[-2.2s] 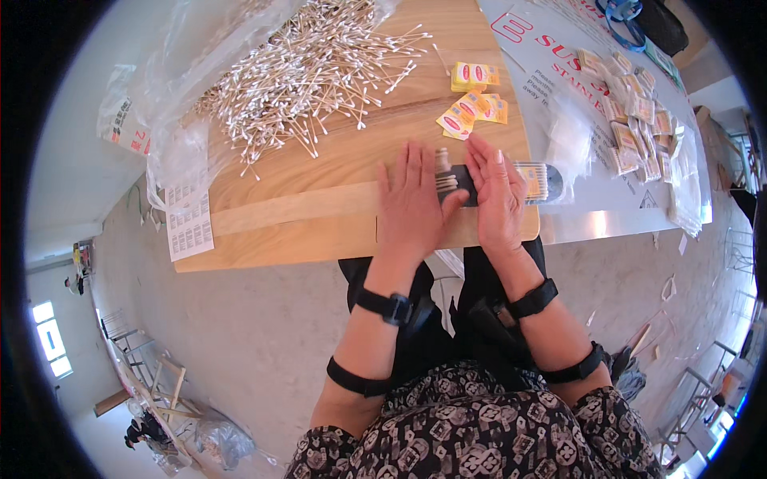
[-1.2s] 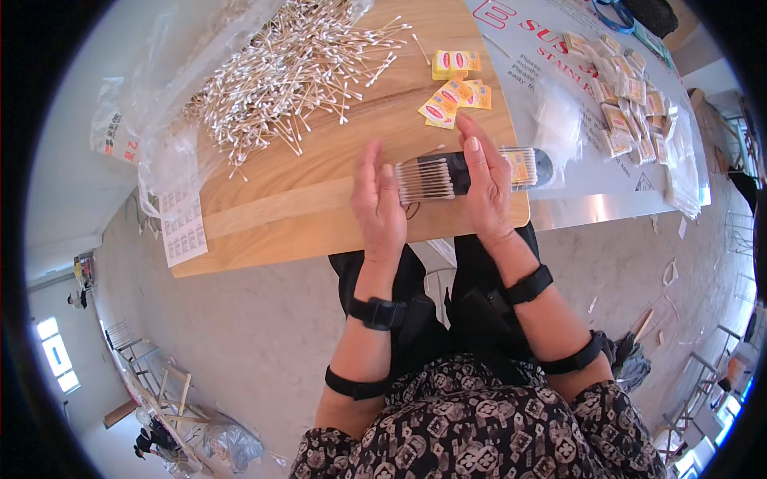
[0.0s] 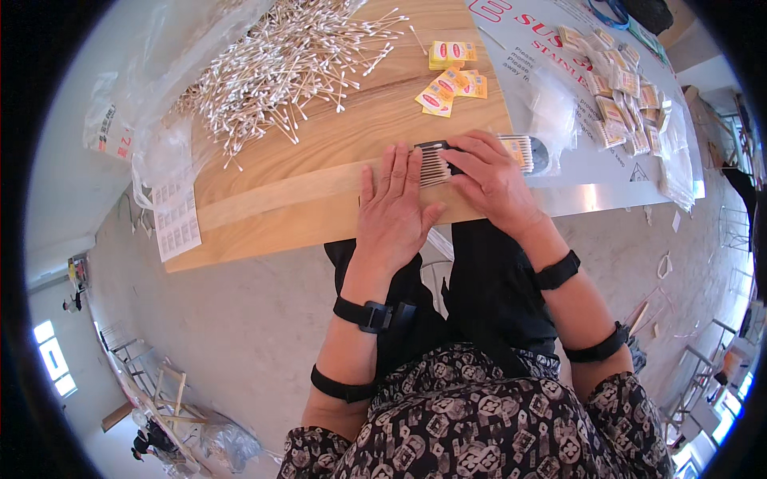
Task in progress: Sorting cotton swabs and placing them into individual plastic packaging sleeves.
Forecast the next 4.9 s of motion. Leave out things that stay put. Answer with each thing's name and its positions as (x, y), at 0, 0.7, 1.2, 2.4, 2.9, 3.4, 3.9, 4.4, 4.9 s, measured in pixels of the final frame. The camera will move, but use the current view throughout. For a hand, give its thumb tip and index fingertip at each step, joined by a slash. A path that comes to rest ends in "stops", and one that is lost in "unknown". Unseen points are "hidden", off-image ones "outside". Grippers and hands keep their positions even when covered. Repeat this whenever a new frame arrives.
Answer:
first bunch of cotton swabs: (429, 163) (429, 164) (429, 167) (476, 158) (466, 160) (490, 158) (498, 159) (508, 159) hidden
right hand: (455, 181)/(446, 155) (452, 171)/(448, 158) (439, 204)/(438, 155) (498, 180)/(511, 133) (524, 131)/(514, 134) (526, 131)/(517, 134) (535, 134)/(527, 136) (554, 138)/(544, 139) (450, 149)/(449, 141)

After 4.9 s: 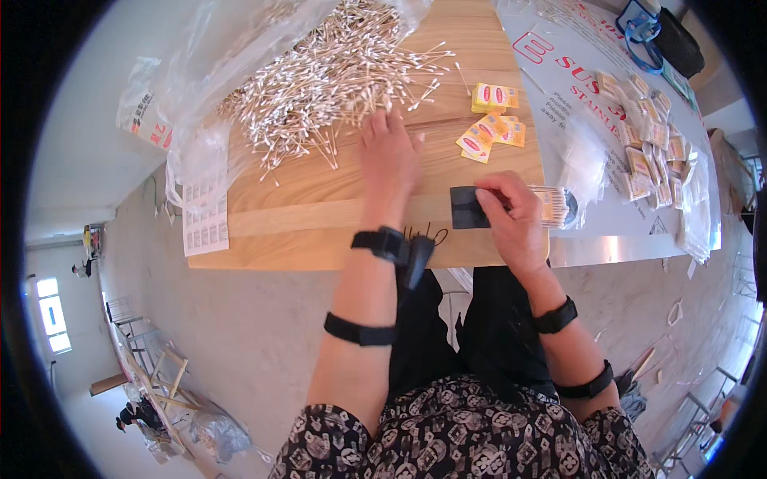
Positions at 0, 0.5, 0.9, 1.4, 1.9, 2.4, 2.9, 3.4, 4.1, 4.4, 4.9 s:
second bunch of cotton swabs: hidden (396, 164) (405, 179) (416, 203) (421, 211) (422, 221) (438, 211) (431, 204) (436, 208) stops
left hand: (417, 138)/(395, 112) (386, 197)/(382, 159) (381, 197)/(380, 176) (382, 219)/(385, 204) (395, 202)/(388, 192) (406, 174)/(402, 172) (431, 224)/(420, 186) (399, 195)/(388, 166) (427, 233)/(417, 195) (426, 238)/(417, 201) (425, 241)/(417, 202)
right hand: (483, 194)/(483, 186) (441, 172)/(431, 151) (443, 181)/(445, 179) (441, 213)/(440, 202) (433, 215)/(432, 204) (437, 215)/(438, 210) (466, 191)/(467, 183) (483, 173)/(470, 154) (458, 212)/(454, 192) (454, 217)/(453, 201) (452, 222)/(452, 213)

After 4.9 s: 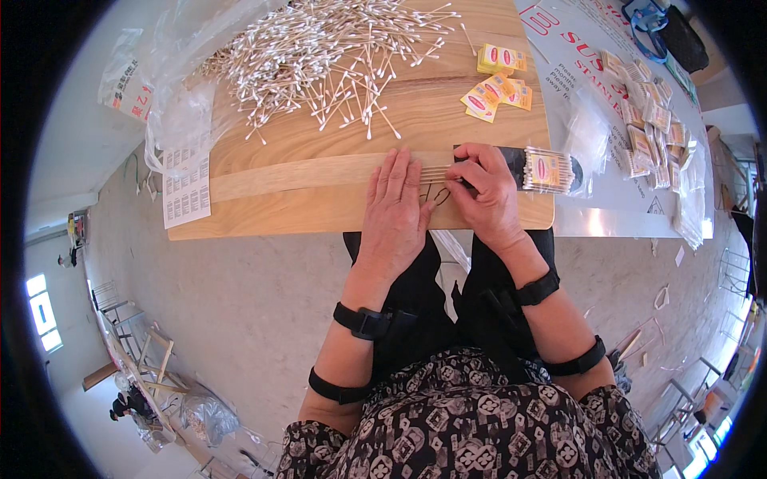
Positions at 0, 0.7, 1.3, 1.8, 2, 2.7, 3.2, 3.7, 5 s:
left hand: (424, 203)/(417, 161) (384, 138)/(365, 128) (385, 150)/(383, 138) (400, 147)/(393, 141) (408, 144)/(401, 138) (400, 156)/(399, 141) (371, 133)/(370, 123) (341, 129)/(344, 114) (352, 131)/(359, 120)
right hand: (453, 184)/(455, 173) (456, 175)/(462, 168) (481, 131)/(485, 118) (539, 141)/(541, 136) (523, 138)/(530, 134) (467, 130)/(469, 127) (443, 147)/(445, 145) (396, 123)/(399, 119) (390, 127)/(388, 120)

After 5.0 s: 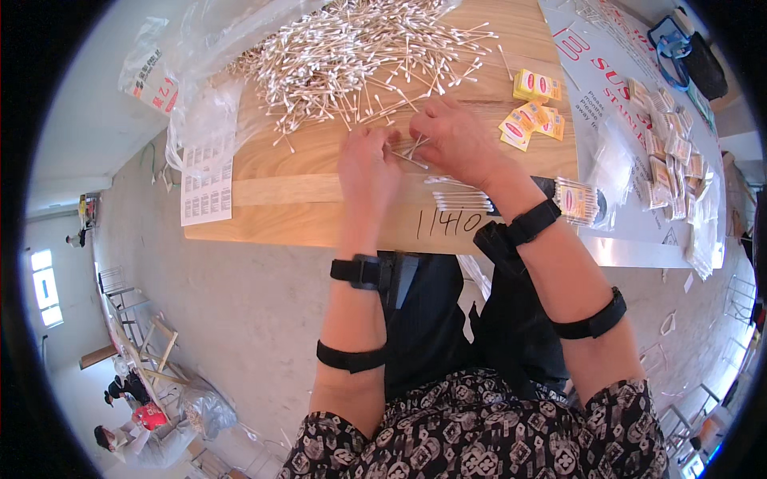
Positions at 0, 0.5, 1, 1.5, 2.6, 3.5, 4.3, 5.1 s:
second bunch of cotton swabs: (460, 199) (460, 199) (460, 199) (472, 185) (468, 189) (471, 192) (477, 191) (484, 192)
left hand: (383, 146)/(391, 136) (396, 127)/(409, 112) (369, 139)/(370, 130) (485, 204)/(461, 151) (437, 158)/(435, 146) (459, 171)/(456, 165) (437, 157)/(438, 137) (493, 234)/(470, 168)
right hand: (423, 146)/(421, 139) (437, 150)/(437, 144) (460, 148)/(463, 143) (512, 163)/(510, 159) (508, 164)/(501, 146) (510, 163)/(502, 153) (526, 167)/(514, 143) (506, 207)/(510, 208)

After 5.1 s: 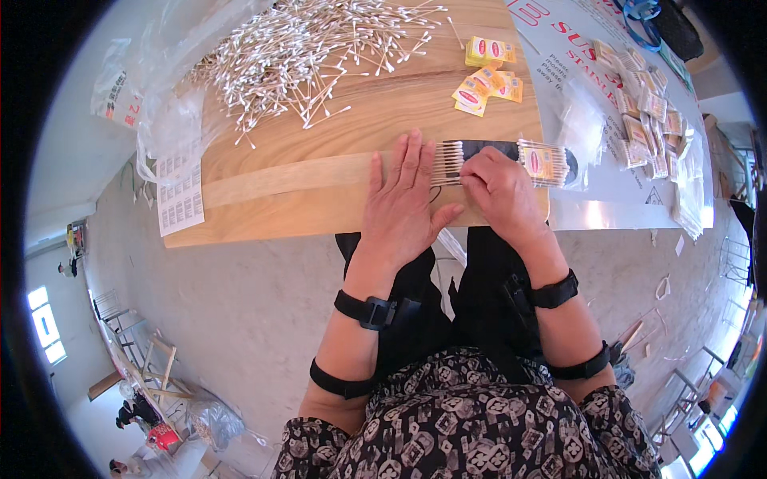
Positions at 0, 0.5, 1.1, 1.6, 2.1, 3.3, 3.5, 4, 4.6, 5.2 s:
second bunch of cotton swabs: (445, 164) (445, 163) (442, 166) (446, 167) (438, 168) (447, 164) (446, 160) (465, 162) (496, 163) (495, 162)
left hand: (458, 205)/(426, 140) (452, 200)/(426, 141) (410, 139)/(395, 112) (450, 193)/(423, 140) (411, 154)/(389, 121) (456, 201)/(436, 145) (452, 200)/(431, 146) (461, 206)/(446, 149) (505, 208)/(493, 148) (483, 139)/(463, 105)
right hand: (468, 176)/(472, 176) (471, 168)/(474, 168) (461, 148)/(459, 126) (463, 142)/(464, 141) (483, 136)/(475, 121) (469, 195)/(462, 156) (454, 216)/(464, 157) (521, 192)/(548, 139) (517, 199)/(544, 143) (578, 151)/(560, 147)

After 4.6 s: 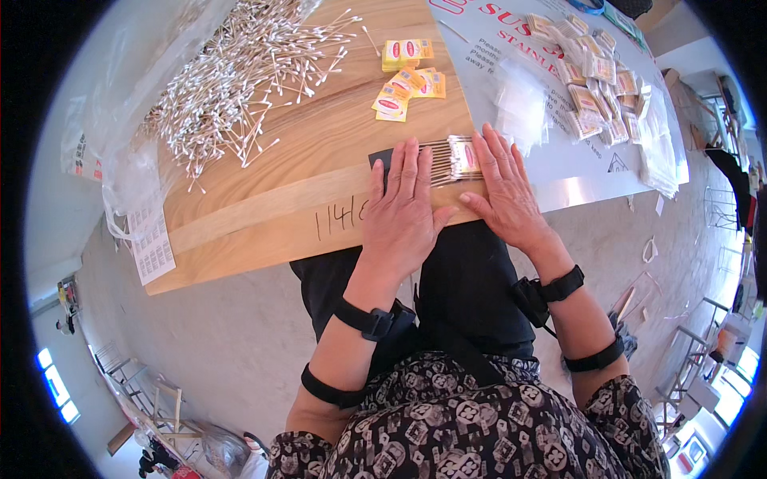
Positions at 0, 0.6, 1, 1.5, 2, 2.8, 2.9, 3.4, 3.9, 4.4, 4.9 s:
second bunch of cotton swabs: (436, 163) (431, 163) (434, 163) (462, 160) (481, 159) hidden hidden hidden hidden hidden hidden
third bunch of cotton swabs: hidden hidden hidden hidden hidden (318, 163) (322, 166) (339, 187) (334, 184) (335, 172) (337, 170)
left hand: (450, 208)/(425, 150) (407, 144)/(386, 113) (393, 131)/(399, 105) (417, 123)/(430, 102) (293, 150)/(268, 129) (288, 182)/(280, 155) (292, 164)/(281, 151) (312, 173)/(302, 174) (298, 156)/(293, 154) (314, 169)/(308, 167) (316, 175)/(312, 173)
right hand: (460, 196)/(479, 133) (521, 133)/(504, 132) (494, 128)/(477, 132) (496, 129)/(477, 134) (545, 140)/(548, 129) (358, 156)/(349, 135) (346, 157)/(342, 141) (362, 183)/(367, 179) (345, 134)/(355, 126) (345, 117)/(353, 115) (338, 119)/(347, 120)

